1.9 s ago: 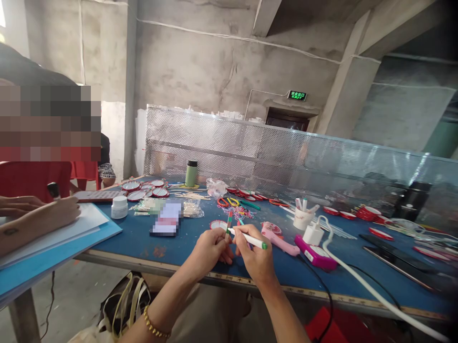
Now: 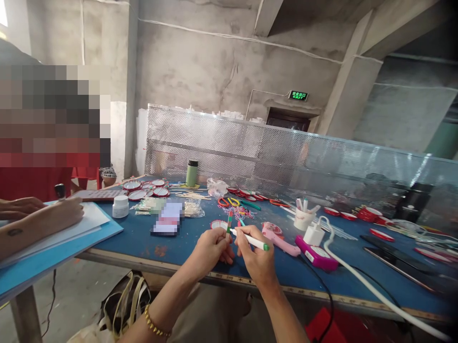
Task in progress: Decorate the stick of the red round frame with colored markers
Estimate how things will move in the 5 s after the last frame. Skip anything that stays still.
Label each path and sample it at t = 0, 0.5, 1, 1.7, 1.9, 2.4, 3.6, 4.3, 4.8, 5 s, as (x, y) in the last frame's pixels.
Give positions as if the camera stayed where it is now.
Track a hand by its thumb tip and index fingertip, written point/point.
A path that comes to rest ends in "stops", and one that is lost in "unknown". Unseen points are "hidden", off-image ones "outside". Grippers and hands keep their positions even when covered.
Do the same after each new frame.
white marker with green end: (250, 239) (250, 240) (250, 241) (248, 241) (248, 241) (248, 241) (254, 242) (250, 242) (282, 244) (295, 247)
right hand: (239, 231)/(236, 237) (239, 231)/(236, 238) (239, 231)/(237, 241) (237, 233)/(234, 241) (237, 233)/(235, 241) (237, 233)/(234, 241) (240, 232)/(237, 239) (239, 233)/(236, 240) (269, 230)/(262, 227) (281, 236)/(275, 233)

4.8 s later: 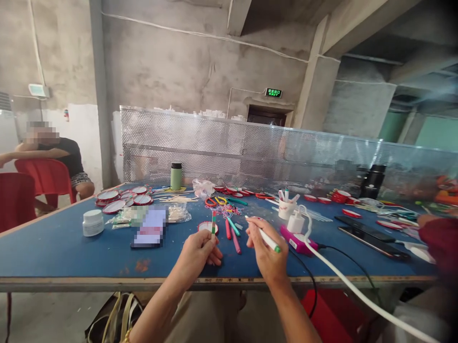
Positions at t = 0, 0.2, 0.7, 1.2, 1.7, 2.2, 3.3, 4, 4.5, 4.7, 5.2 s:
white marker with green end: (265, 236) (278, 237) (261, 230) (242, 220) (239, 205) (233, 212) (242, 219) (246, 230) stops
pink hot glue gun: (257, 230) (256, 229) (254, 230) (270, 238) stops
left hand: (221, 236)/(217, 246) (220, 238)/(217, 245) (219, 238)/(217, 246) (216, 240)/(217, 245) (214, 241)/(216, 245) (216, 241)/(216, 246) (216, 242)/(217, 248) (216, 242)/(217, 247) (215, 240)/(216, 246) (213, 236)/(215, 242) (210, 228)/(206, 232)
right hand: (252, 225)/(246, 222) (264, 229)/(259, 226) (256, 231)/(250, 218) (243, 227)/(236, 225) (239, 213)/(236, 215) (223, 226)/(229, 221) (239, 224)/(241, 230) (239, 223)/(237, 225) (231, 204)/(230, 203) (208, 208)/(210, 206) (208, 204)/(209, 208)

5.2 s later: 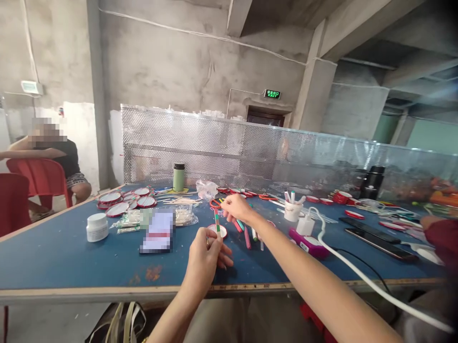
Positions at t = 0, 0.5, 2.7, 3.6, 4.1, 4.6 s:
wooden stick with colored stripes: (218, 226) (206, 223) (226, 231) (226, 245) stops
left hand: (223, 234)/(218, 238) (213, 232)/(205, 232) (230, 242)/(222, 247) (220, 251)/(228, 258) (229, 274)/(235, 259) unknown
right hand: (217, 207)/(218, 212) (236, 228)/(236, 237) (222, 232)/(227, 249) (235, 252)/(237, 258) (278, 267)/(270, 269) (293, 251)/(286, 247)

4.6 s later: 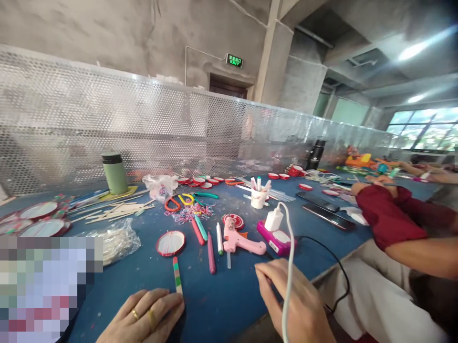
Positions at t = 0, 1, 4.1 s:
pink hot glue gun: (238, 240) (238, 232) (224, 206)
mauve pink marker: (211, 253) (211, 253) (210, 226)
right hand: (265, 271)/(256, 268) (242, 240)/(239, 230) (217, 213)/(213, 213)

